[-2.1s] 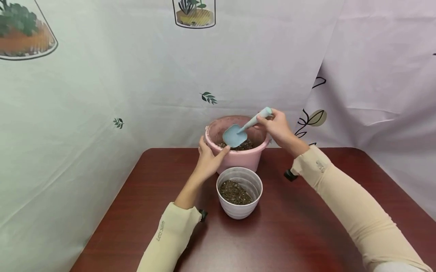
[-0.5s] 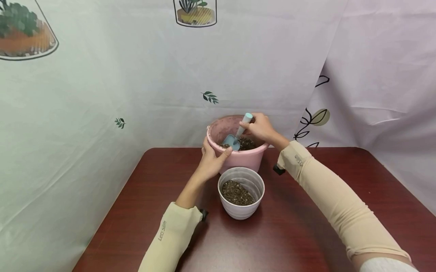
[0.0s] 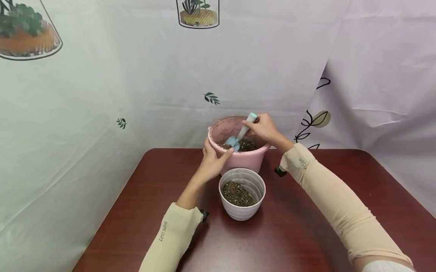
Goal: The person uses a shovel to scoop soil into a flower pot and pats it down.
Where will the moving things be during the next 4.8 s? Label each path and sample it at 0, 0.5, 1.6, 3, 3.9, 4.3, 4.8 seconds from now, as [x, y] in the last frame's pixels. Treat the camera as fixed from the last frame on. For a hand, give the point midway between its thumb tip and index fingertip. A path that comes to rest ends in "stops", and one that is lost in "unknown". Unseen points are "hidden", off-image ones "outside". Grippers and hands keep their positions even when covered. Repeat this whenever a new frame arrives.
light blue plastic shovel: [240, 135] [243, 135] [247, 136] [263, 132] [269, 151] [267, 165] [266, 166]
left hand: [216, 142] [216, 142] [217, 142] [225, 167] [231, 188] stops
right hand: [242, 123] [246, 121] [256, 123] [277, 118] [287, 135] [280, 150] [276, 151]

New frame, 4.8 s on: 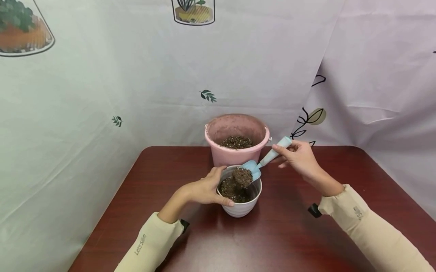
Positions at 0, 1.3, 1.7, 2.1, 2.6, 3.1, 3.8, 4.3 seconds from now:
light blue plastic shovel: [262, 163] [258, 163] [262, 152] [268, 135] [249, 127] [239, 130] [238, 134] [238, 135]
left hand: [227, 185] [228, 186] [224, 182] [210, 152] [215, 137] stops
right hand: [272, 148] [268, 154] [278, 136] [289, 120] [261, 116] [241, 119] [238, 125] [239, 125]

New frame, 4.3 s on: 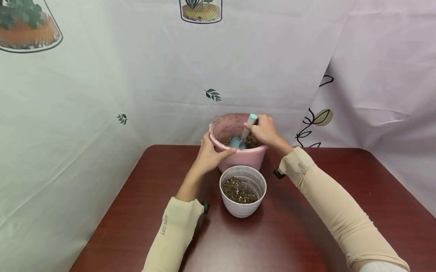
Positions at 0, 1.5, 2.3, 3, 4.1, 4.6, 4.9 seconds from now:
light blue plastic shovel: [243, 135] [250, 132] [258, 129] [271, 134] [270, 158] stops
left hand: [220, 139] [219, 139] [214, 135] [228, 171] [228, 184] stops
right hand: [244, 125] [259, 117] [272, 115] [289, 118] [283, 141] stops

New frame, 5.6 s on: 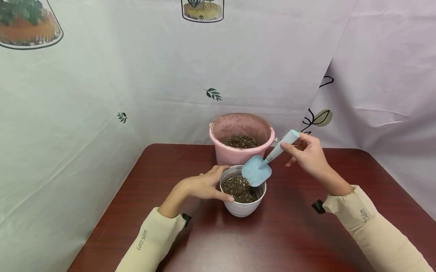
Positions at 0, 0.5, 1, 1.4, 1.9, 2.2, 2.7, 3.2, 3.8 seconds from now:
light blue plastic shovel: [268, 159] [265, 160] [267, 155] [271, 139] [264, 118] [251, 125] [243, 125] [241, 133] [241, 134]
left hand: [230, 184] [230, 184] [229, 183] [224, 175] [215, 135] [220, 136] [218, 140] stops
right hand: [281, 144] [277, 146] [282, 139] [290, 121] [281, 104] [261, 112] [249, 112] [241, 122] [242, 123]

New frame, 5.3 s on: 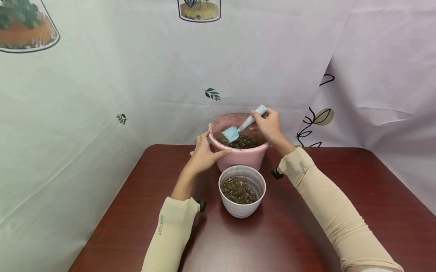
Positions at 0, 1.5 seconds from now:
light blue plastic shovel: [241, 128] [252, 127]
right hand: [250, 112] [267, 111]

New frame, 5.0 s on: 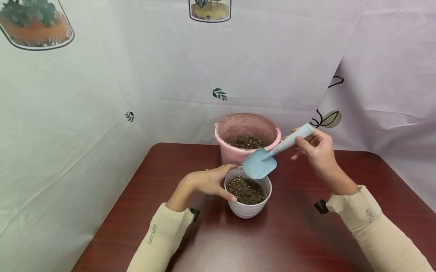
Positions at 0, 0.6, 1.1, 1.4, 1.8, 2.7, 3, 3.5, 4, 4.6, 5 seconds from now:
light blue plastic shovel: [274, 152] [280, 129] [266, 124] [256, 122] [248, 128] [247, 136] [248, 136] [247, 133] [249, 129] [257, 126] [262, 126]
left hand: [235, 183] [225, 159] [218, 137] [219, 138] stops
right hand: [292, 135] [303, 114] [280, 112] [263, 111] [254, 115] [247, 125] [248, 123] [253, 117] [259, 113] [270, 110] [277, 110]

